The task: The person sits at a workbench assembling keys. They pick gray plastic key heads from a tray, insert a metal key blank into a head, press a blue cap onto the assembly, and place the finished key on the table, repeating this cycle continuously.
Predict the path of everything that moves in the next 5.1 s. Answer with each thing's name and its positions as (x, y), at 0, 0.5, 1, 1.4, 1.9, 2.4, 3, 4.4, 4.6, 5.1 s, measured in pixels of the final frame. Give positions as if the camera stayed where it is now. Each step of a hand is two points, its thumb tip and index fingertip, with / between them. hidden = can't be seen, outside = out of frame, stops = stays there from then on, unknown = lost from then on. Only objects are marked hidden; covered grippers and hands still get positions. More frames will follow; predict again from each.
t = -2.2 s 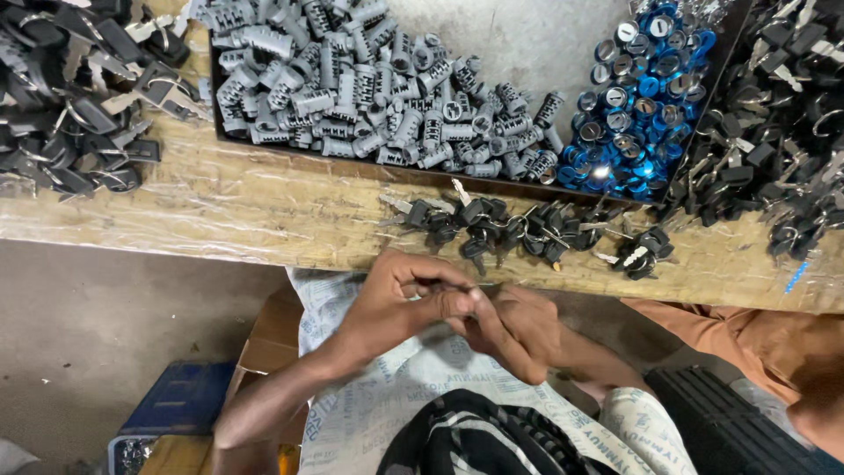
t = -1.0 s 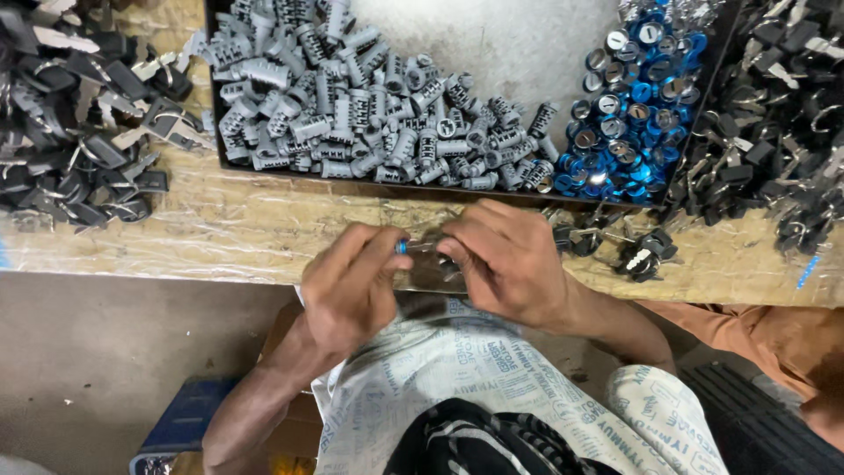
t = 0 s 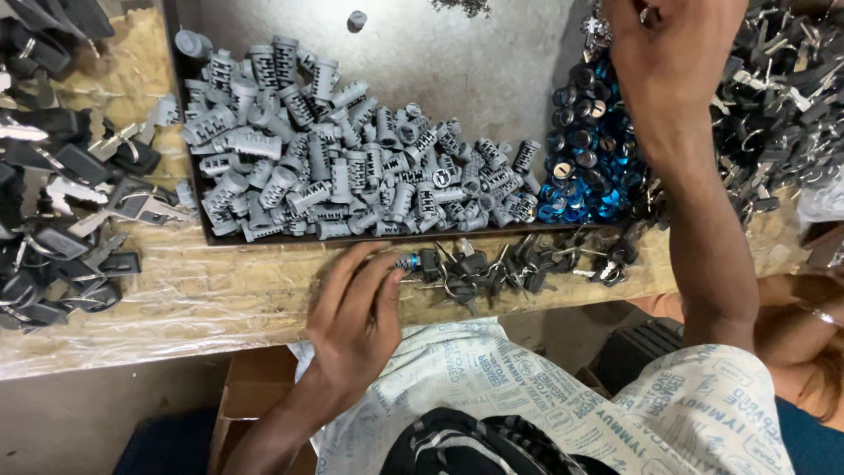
left hand: (394, 265)/(390, 248) (438, 274)/(438, 264) (461, 279)/(461, 272) (457, 288)/(466, 288) (393, 254)/(386, 241) (413, 273)/(418, 273) (453, 281)/(460, 282) (393, 257)/(398, 265) (441, 281)/(451, 285) (434, 285)/(449, 284)

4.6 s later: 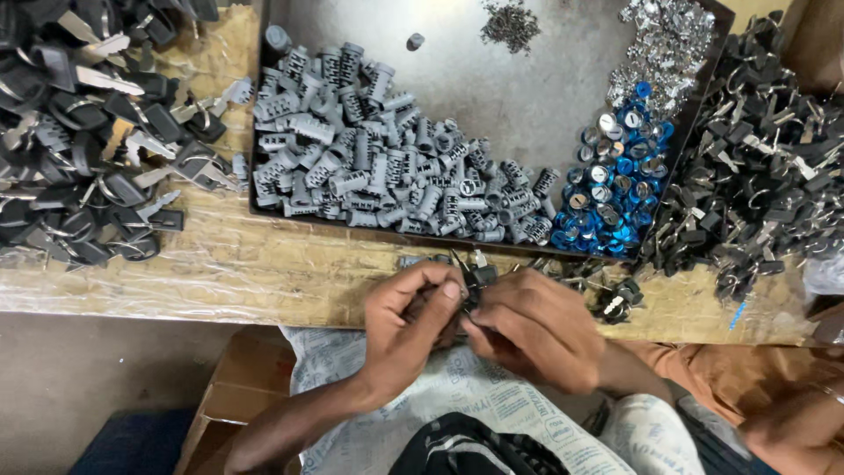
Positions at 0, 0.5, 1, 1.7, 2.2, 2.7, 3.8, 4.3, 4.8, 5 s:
gray lock cylinder: hidden hidden hidden hidden (489, 300) (474, 300) (408, 275) (407, 272) (467, 306) (458, 344)
blue metal cap: hidden hidden hidden hidden hidden hidden hidden (540, 131) (474, 306) (460, 343)
left hand: (451, 290)/(460, 295) (444, 292)/(458, 293) (452, 308)/(462, 304) (434, 281)/(446, 286) (473, 295)/(477, 310) (457, 302)/(447, 311) (398, 273)/(398, 261) (403, 272)/(396, 259) (457, 313)/(457, 305) (460, 343)/(453, 336)
right hand: (463, 306)/(481, 301) (458, 299)/(475, 294) (484, 316)/(485, 295) (561, 197)/(564, 172) (493, 301)/(499, 282) (481, 301)/(482, 284) (574, 121)/(583, 120) (568, 148)/(552, 121) (482, 318)/(491, 300) (470, 351)/(475, 331)

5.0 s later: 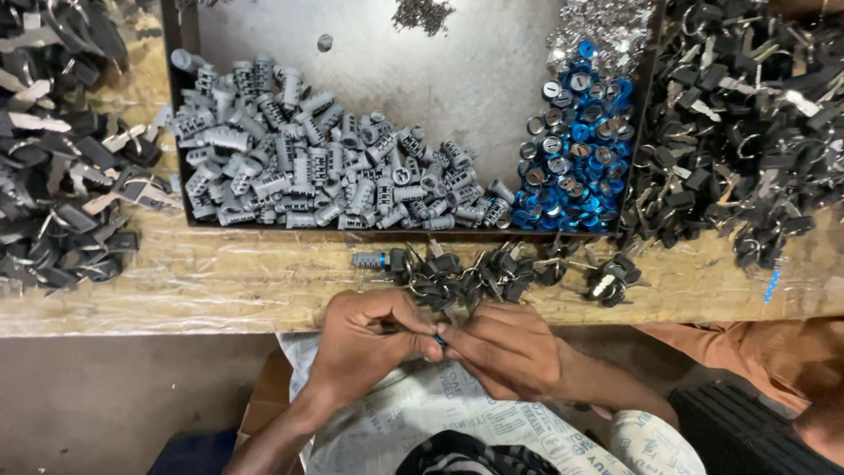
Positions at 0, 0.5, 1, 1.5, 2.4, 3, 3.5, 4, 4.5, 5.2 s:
black-headed keys on a ring: (401, 263) (401, 263) (408, 258) (419, 261) hidden hidden hidden hidden hidden hidden
gray lock cylinder: (437, 342) (422, 350) (311, 287) (310, 285) (344, 307) (388, 294) (365, 271) stops
blue metal cap: (439, 340) (426, 346) (316, 285) (316, 282) (350, 303) (392, 293) (384, 282) (377, 272) stops
black-headed keys on a ring: hidden (434, 287) (419, 282) (434, 285) (421, 291) (410, 289) (417, 282) stops
left hand: (441, 341)/(433, 334) (433, 355)/(445, 333) (328, 288)/(332, 276) (335, 287)/(340, 273) (375, 309)/(376, 290) (389, 296)/(391, 275) (381, 299)/(406, 271) (360, 275)/(365, 264) (464, 323)/(463, 295) (364, 261)/(364, 256)
right hand: (452, 349)/(447, 326) (434, 352)/(444, 346) (423, 309)/(402, 265) (448, 311)/(419, 276) (421, 303)/(408, 280) (416, 276)/(405, 270) (562, 136)/(551, 122) (594, 1)/outside (476, 302)/(468, 295) (509, 61)/(481, 41)

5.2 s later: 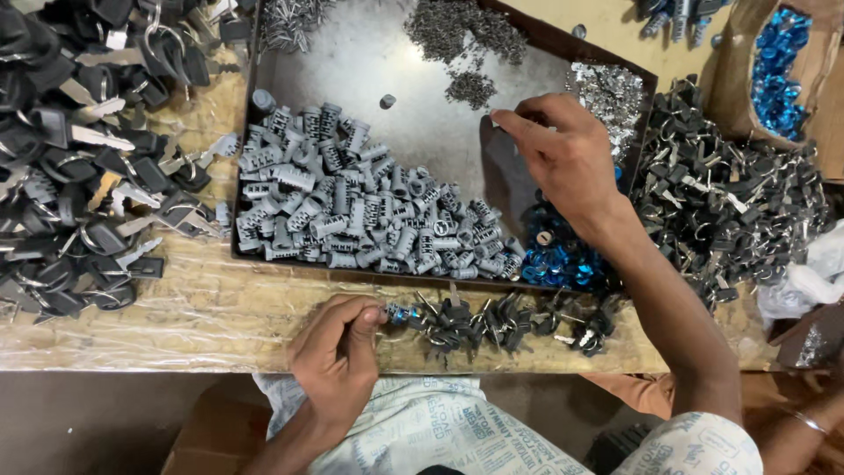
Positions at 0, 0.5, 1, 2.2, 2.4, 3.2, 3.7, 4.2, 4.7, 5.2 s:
left hand: (373, 301)/(373, 297) (362, 310)/(364, 307) (444, 351)/(449, 359) (441, 334)/(437, 330) (434, 331)/(432, 330) (392, 297)/(389, 298) (387, 287)/(384, 287) (370, 291)/(377, 295) (435, 345)/(448, 339) (430, 353)/(437, 346)
right hand: (515, 137)/(496, 117) (497, 145)/(493, 134) (485, 360)/(477, 351) (455, 330)/(447, 320) (458, 325)/(454, 315) (386, 62)/(368, 44) (393, 36)/(390, 30) (475, 223)/(479, 224) (458, 354)/(476, 360) (440, 368)/(455, 356)

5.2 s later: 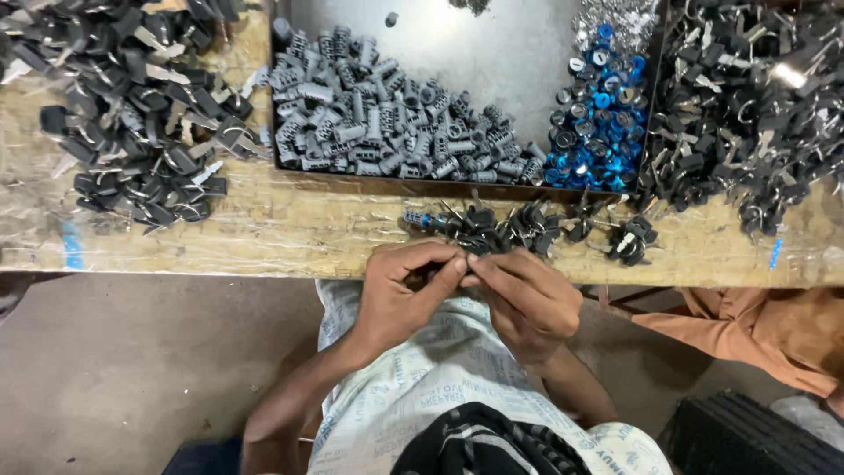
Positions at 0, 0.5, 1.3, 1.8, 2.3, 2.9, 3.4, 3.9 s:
gray lock cylinder: hidden hidden (471, 232) (477, 252) (467, 246) (470, 263) (467, 253) (408, 258)
left hand: (460, 264)/(467, 258) (417, 218)/(421, 222) (429, 239)/(444, 252) (454, 241)/(463, 249) (453, 236)/(447, 242) (458, 256)/(446, 264) (455, 245)/(455, 230) (402, 251)/(399, 248)
right hand: (470, 276)/(481, 260) (472, 90)/(471, 100) (480, 233)/(476, 208) (472, 257)/(484, 232) (462, 256)/(483, 235) (466, 264)/(485, 251) (464, 256)/(485, 242) (467, 247)/(475, 223)

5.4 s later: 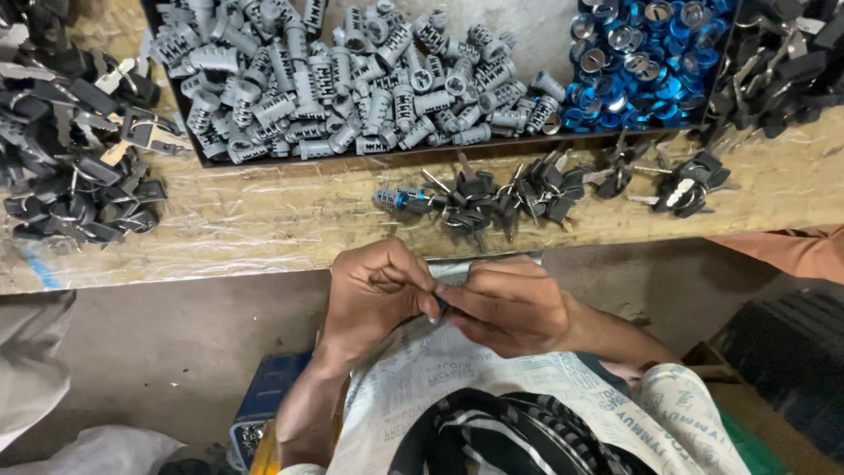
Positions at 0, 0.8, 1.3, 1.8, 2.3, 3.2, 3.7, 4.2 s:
gray lock cylinder: (439, 306) (353, 249) (400, 225) (397, 225) (403, 206) (387, 180) (394, 183) (394, 183)
blue metal cap: (442, 306) (354, 248) (404, 226) (400, 218) (407, 200) (417, 195) (423, 191) hidden
black-headed keys on a ring: (472, 205) (473, 201) (475, 223) (454, 206) (434, 199) (444, 195) stops
left hand: (437, 297)/(426, 287) (356, 247)/(360, 227) (411, 232)/(414, 211) (405, 222)/(407, 201) (397, 203)/(401, 185) (430, 204)/(430, 181) (388, 181)/(389, 171) (401, 189)/(407, 177)
right hand: (447, 325)/(445, 284) (477, 245)/(447, 223) (465, 234)/(453, 221) (448, 199)/(435, 183) (453, 199)/(432, 184) outside outside outside

